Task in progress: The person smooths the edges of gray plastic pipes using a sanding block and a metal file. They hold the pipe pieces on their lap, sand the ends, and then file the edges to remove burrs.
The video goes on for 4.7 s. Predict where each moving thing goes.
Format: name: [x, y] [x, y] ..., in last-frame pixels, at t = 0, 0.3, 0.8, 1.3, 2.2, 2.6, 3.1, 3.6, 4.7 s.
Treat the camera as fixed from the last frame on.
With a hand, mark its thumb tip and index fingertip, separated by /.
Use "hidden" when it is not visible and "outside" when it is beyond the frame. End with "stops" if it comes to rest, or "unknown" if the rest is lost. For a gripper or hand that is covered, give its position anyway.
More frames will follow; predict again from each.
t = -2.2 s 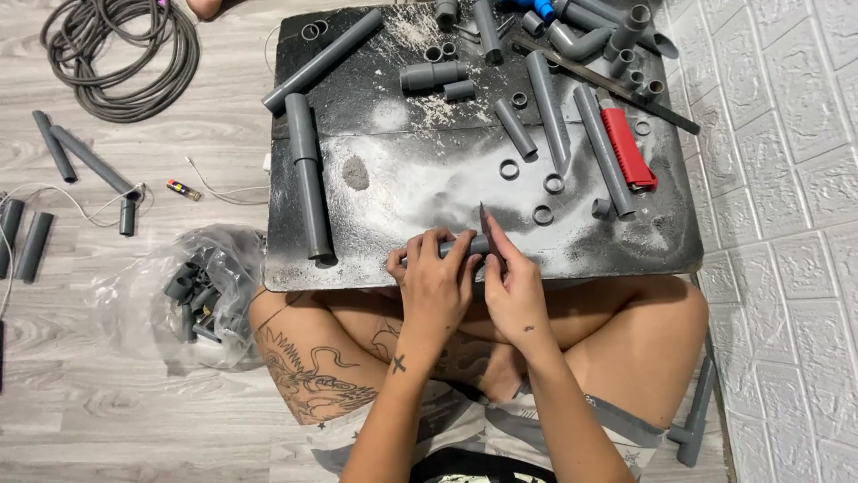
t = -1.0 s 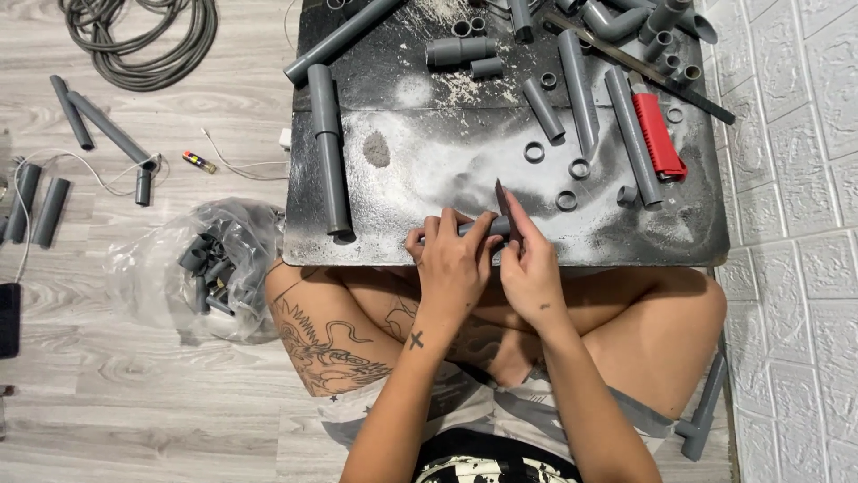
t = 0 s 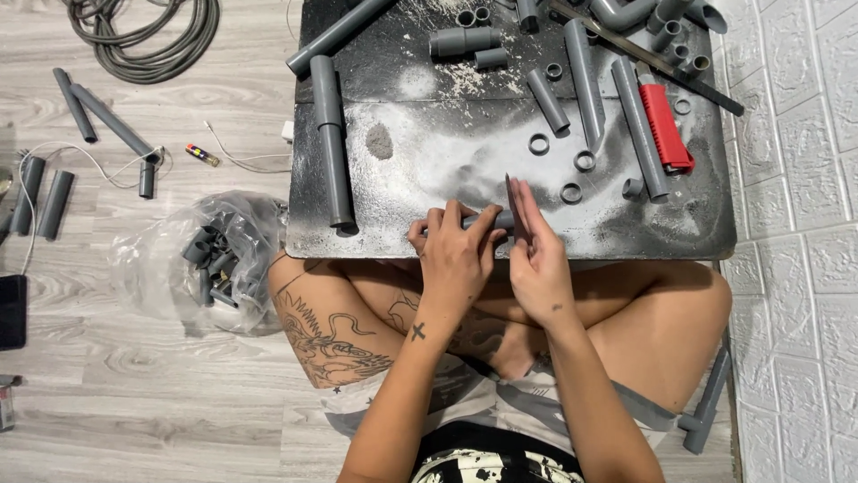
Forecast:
short gray plastic pipe: [468, 224] [469, 223] [468, 224] [467, 223] [467, 221] [464, 220] [464, 221] [465, 220] [511, 318]
dark brown sanding block: [513, 207] [517, 212] [511, 198] [512, 204] [514, 211] [509, 202] [509, 210] [515, 219] [571, 297]
left hand: [501, 231]/[497, 213] [500, 232]/[497, 214] [501, 231]/[496, 213] [502, 231]/[497, 211] [501, 229]/[495, 210] [499, 229]/[491, 210] [501, 228]/[486, 211] [500, 227]/[487, 211] [532, 349]/[547, 302]
right hand: [518, 250]/[522, 179] [522, 249]/[522, 187] [518, 239]/[517, 177] [526, 256]/[521, 199] [520, 255]/[515, 188] [518, 259]/[513, 192] [512, 242]/[508, 178] [518, 259]/[519, 194] [580, 324]/[586, 281]

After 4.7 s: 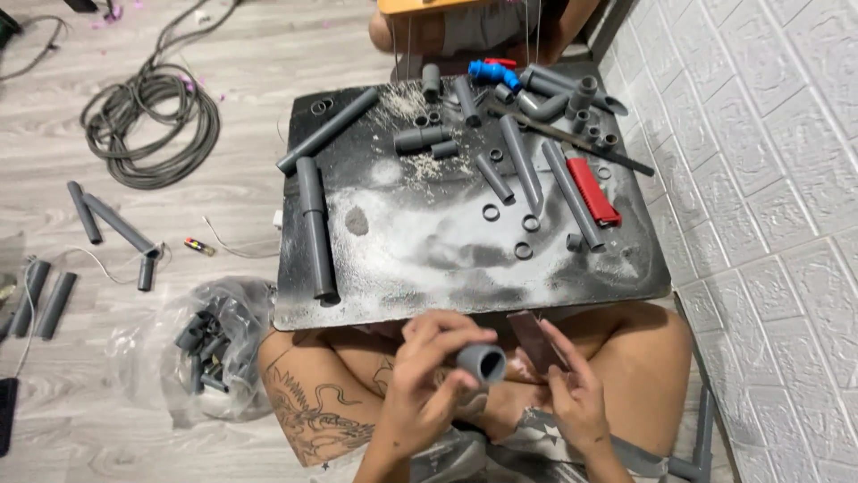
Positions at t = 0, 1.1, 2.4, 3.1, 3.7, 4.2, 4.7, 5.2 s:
short gray plastic pipe: [459, 352] [428, 304] [439, 304] [443, 307] [452, 311] [436, 302] [443, 307] [444, 308]
dark brown sanding block: [535, 341] [508, 287] [487, 280] [491, 283] [495, 276] [498, 294] [493, 292] [486, 280]
left hand: [475, 375]/[490, 336] [467, 305]/[457, 279] [474, 305]/[470, 285] [481, 311]/[474, 289] [489, 316]/[487, 296] [474, 305]/[467, 282] [479, 310]/[473, 289] [474, 309]/[473, 291]
right hand: [546, 366]/[545, 324] [513, 320]/[509, 269] [491, 320]/[490, 276] [496, 327]/[496, 287] [506, 318]/[502, 275] [510, 321]/[501, 277] [497, 318]/[490, 276] [499, 309]/[488, 270]

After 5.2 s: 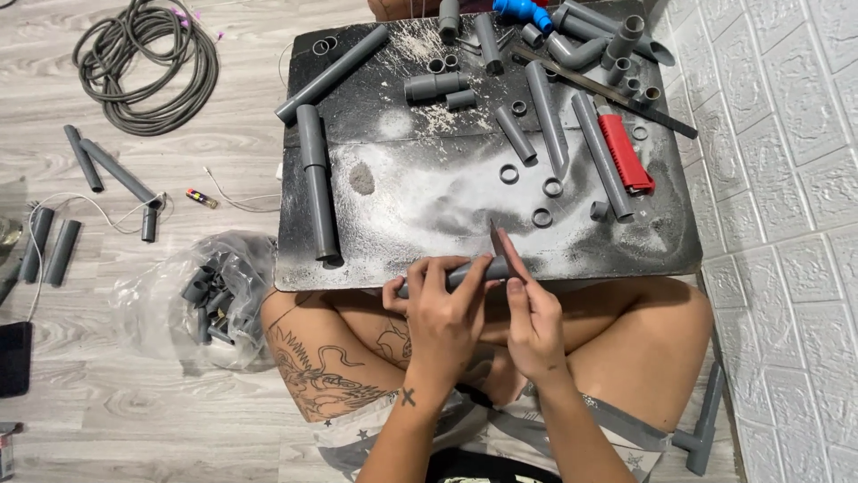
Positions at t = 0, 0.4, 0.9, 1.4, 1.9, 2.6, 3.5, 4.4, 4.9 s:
short gray plastic pipe: [454, 278] [446, 269] [440, 269] [444, 270] [429, 263] [468, 328] [272, 255] [278, 291] [314, 292]
dark brown sanding block: [501, 250] [496, 257] [492, 259] [492, 255] [494, 268] [535, 270] [700, 237] [695, 299] [755, 301]
black paint-stained lap table: [481, 144] [481, 144] [481, 144] [481, 144] [481, 144] [481, 144] [483, 144] [483, 177] [481, 176]
left hand: [486, 280]/[487, 261] [475, 268]/[475, 253] [468, 268]/[470, 253] [462, 266]/[475, 253] [449, 266]/[458, 246] [485, 349]/[496, 314] [272, 246]/[279, 242] [277, 286]/[281, 273] [340, 292]/[327, 270]
right hand: [514, 282]/[505, 239] [513, 283]/[498, 244] [507, 278]/[490, 244] [506, 278]/[493, 242] [512, 285]/[489, 251] [550, 292]/[537, 256] [721, 248]/[719, 251] [721, 305]/[716, 297] [785, 325]/[796, 322]

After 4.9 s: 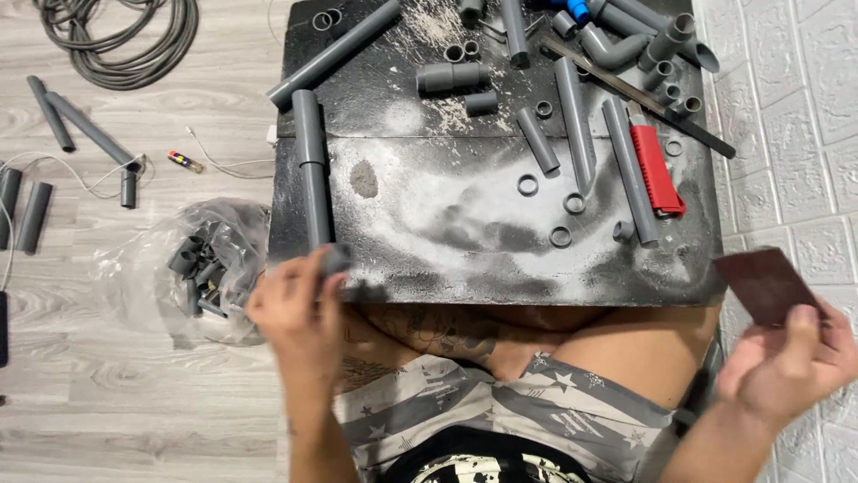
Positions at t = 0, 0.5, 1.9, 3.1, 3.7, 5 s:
short gray plastic pipe: [311, 272] [451, 260] [453, 249] [447, 253] [443, 256] [438, 256]
dark brown sanding block: [768, 286] [512, 255] [520, 251] [497, 239] [486, 230] [487, 211]
left hand: [339, 273]/[325, 248] [487, 270]/[481, 244] [486, 252]/[475, 225] [484, 255]/[471, 247] [480, 257]/[467, 249] [471, 254]/[458, 255]
right hand: [798, 311]/[808, 307] [525, 278]/[525, 258] [519, 278]/[516, 231] [510, 265]/[494, 221] [500, 249]/[483, 212] [498, 229]/[494, 188]

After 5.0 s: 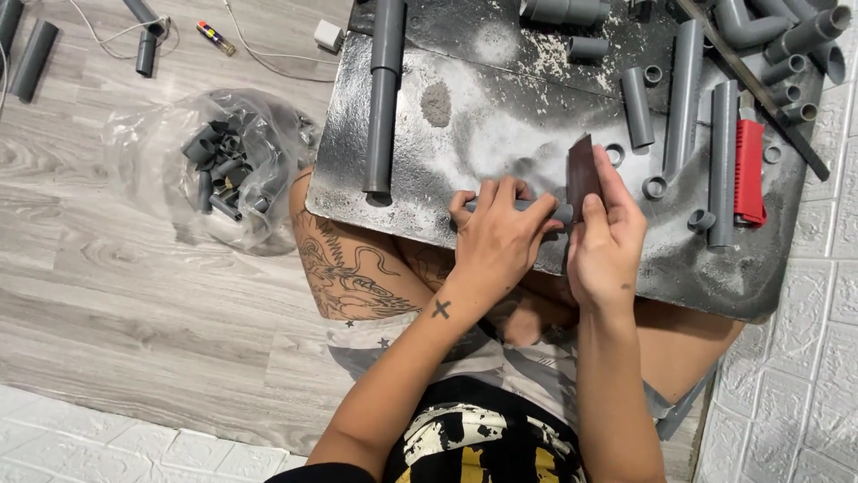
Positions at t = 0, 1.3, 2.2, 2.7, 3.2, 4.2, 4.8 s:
dark brown sanding block: [582, 174] [587, 185] [585, 222] [586, 200] [583, 205] [582, 199] [595, 209]
left hand: [557, 216]/[539, 214] [554, 219]/[540, 216] [569, 223]/[560, 203] [569, 222]/[555, 205] [561, 220]/[551, 205] [558, 219]/[549, 204] [561, 220]/[555, 207]
right hand: [588, 196]/[599, 150] [584, 212]/[605, 163] [582, 251]/[597, 206] [588, 231]/[592, 181] [588, 232]/[595, 185] [587, 221]/[595, 179] [602, 234]/[612, 192]

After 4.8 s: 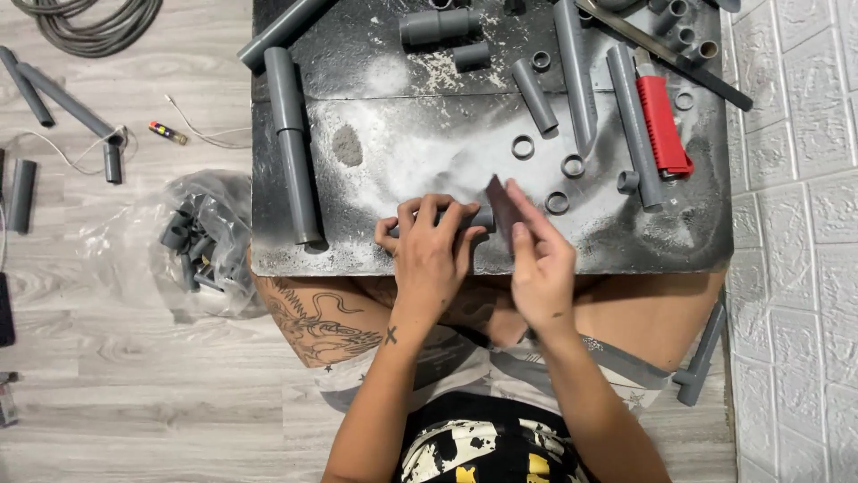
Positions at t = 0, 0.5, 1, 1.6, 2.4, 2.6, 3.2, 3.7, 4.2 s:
short gray plastic pipe: [441, 221] [441, 224] [437, 223] [437, 222] [437, 220] [436, 220] [441, 219] [505, 288] [645, 368]
dark brown sanding block: [503, 208] [494, 195] [488, 202] [487, 200] [490, 203] [488, 193] [491, 187] [593, 245] [580, 264]
left hand: [480, 225]/[472, 213] [483, 227]/[473, 214] [473, 222]/[463, 213] [471, 221]/[460, 216] [474, 221]/[463, 214] [473, 220]/[462, 214] [477, 222]/[468, 209] [536, 310]/[541, 278] [688, 420]/[676, 363]
right hand: [516, 229]/[512, 188] [496, 215]/[495, 171] [488, 219]/[480, 167] [499, 230]/[490, 175] [499, 238]/[492, 183] [498, 227]/[491, 169] [500, 215]/[493, 159] [599, 276]/[616, 221] [595, 294]/[595, 250]

